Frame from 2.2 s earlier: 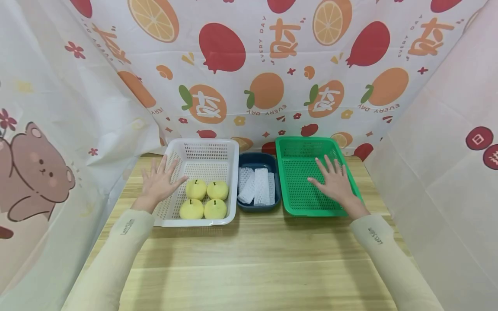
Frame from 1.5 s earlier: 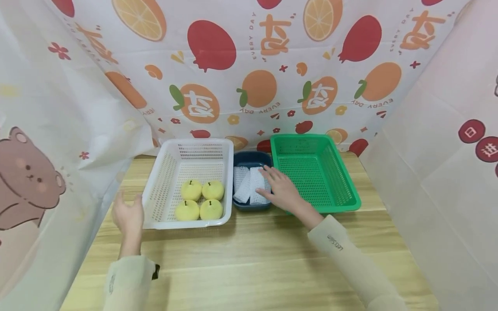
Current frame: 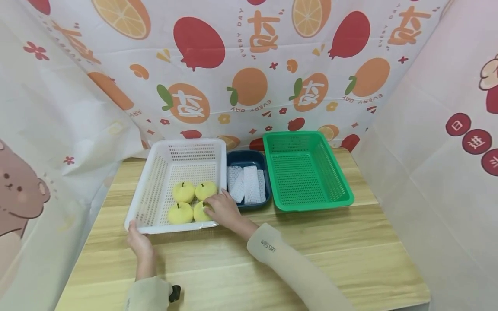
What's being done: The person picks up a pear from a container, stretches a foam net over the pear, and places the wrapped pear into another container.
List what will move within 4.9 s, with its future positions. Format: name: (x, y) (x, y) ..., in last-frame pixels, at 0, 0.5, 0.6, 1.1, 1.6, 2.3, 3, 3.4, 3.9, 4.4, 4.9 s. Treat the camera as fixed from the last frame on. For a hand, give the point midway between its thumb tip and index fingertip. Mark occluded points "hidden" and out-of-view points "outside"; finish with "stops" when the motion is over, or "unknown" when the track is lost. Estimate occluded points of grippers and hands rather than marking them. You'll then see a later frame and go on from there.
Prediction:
yellow pear: (203, 212) (203, 211) (203, 211) (203, 211) (202, 209) (206, 195) (242, 205) (247, 216) (247, 222) stops
right hand: (190, 207) (188, 212) (189, 212) (190, 214) (189, 208) (193, 195) (227, 204) (232, 215) (234, 221) stops

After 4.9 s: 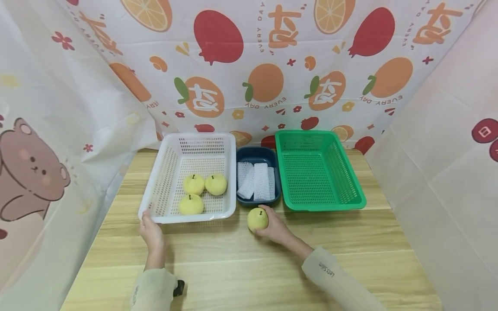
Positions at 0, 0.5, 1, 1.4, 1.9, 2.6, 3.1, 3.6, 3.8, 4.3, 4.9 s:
left hand: (130, 208) (131, 208) (131, 207) (132, 207) (132, 207) (132, 207) (138, 227) (201, 229) (218, 228) (227, 209) (229, 202)
right hand: (243, 219) (242, 220) (242, 219) (241, 220) (244, 223) (244, 224) (245, 219) (248, 209) (247, 208) (248, 207) (249, 196)

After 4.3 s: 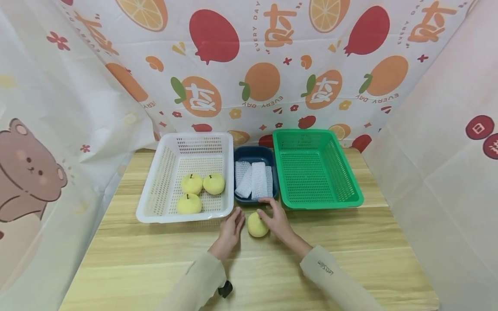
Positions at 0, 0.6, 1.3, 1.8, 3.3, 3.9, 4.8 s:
white foam net sleeve: (259, 181) (259, 181) (259, 180) (256, 181) (263, 184) (265, 190) (263, 195)
left hand: (225, 208) (227, 201) (227, 201) (228, 199) (228, 199) (231, 205) (234, 202)
right hand: (246, 206) (247, 195) (248, 186) (250, 186) (250, 192) (253, 198) (249, 201)

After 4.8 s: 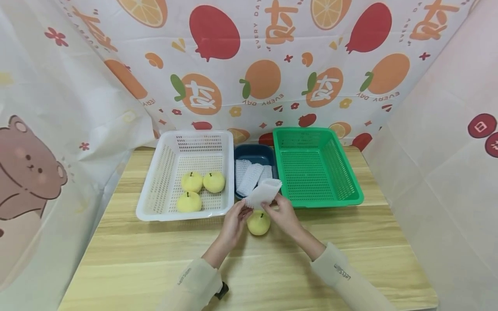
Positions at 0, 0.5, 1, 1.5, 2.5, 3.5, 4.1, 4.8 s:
white foam net sleeve: (263, 194) (258, 195) (250, 199) (259, 202) (260, 215) (260, 220) stops
left hand: (234, 201) (231, 196) (237, 197) (232, 198) (237, 209) (232, 214) (232, 216) (231, 222)
right hand: (250, 200) (253, 197) (250, 195) (254, 195) (255, 208) (256, 213) (256, 215) (258, 221)

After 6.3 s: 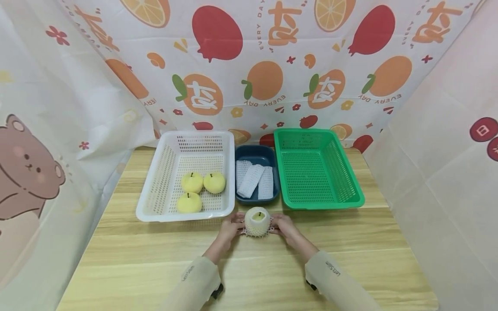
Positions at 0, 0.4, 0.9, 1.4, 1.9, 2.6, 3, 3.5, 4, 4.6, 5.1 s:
yellow pear: (258, 222) (258, 222) (257, 222) (257, 222) (257, 222) (257, 222) (257, 223) (256, 221) (260, 211) (256, 200) (257, 201)
white foam net sleeve: (258, 222) (258, 222) (257, 221) (257, 221) (257, 222) (257, 222) (257, 223) (256, 221) (260, 211) (256, 200) (257, 201)
left hand: (231, 220) (232, 216) (230, 217) (230, 221) (230, 221) (230, 221) (231, 220) (241, 220) (241, 207) (235, 192) (242, 197)
right hand: (257, 221) (256, 215) (258, 215) (259, 217) (259, 217) (259, 218) (259, 218) (256, 218) (263, 212) (253, 200) (256, 196)

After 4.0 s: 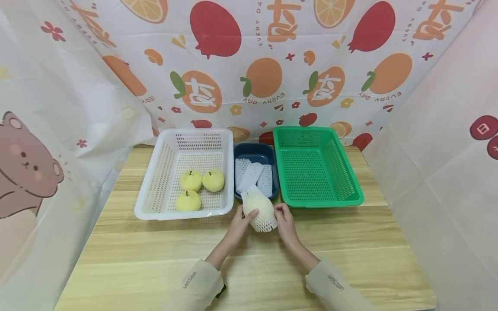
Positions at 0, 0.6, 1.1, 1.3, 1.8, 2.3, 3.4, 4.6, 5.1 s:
yellow pear: (258, 209) (254, 198) (255, 200) (258, 200) (267, 201) (275, 196) (312, 174) (295, 178) (295, 180)
white foam net sleeve: (258, 209) (254, 198) (255, 200) (258, 200) (268, 201) (277, 195) (315, 173) (296, 176) (296, 178)
left hand: (240, 206) (234, 190) (241, 196) (244, 198) (249, 200) (247, 195) (275, 200) stops
right hand: (262, 210) (251, 198) (255, 194) (256, 194) (254, 199) (265, 192) (303, 167) (283, 175) (281, 172)

